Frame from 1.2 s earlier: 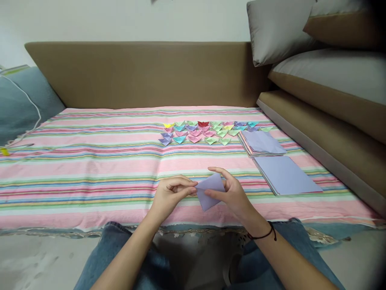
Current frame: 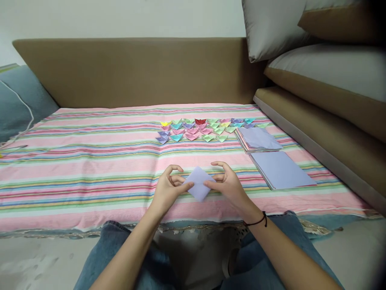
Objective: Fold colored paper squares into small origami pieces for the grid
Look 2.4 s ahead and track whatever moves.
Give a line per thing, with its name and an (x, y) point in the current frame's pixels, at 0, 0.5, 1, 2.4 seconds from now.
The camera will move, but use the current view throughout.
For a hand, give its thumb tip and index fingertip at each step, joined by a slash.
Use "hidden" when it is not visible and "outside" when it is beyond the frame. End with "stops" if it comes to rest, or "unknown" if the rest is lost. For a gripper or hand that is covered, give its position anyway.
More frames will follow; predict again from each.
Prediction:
left hand: (195, 184)/(182, 173) (192, 183)/(179, 174) (191, 188)/(186, 179) (192, 192)/(204, 187)
right hand: (204, 182)/(212, 166) (208, 179)/(215, 168) (208, 181)/(211, 176) (201, 193)/(204, 185)

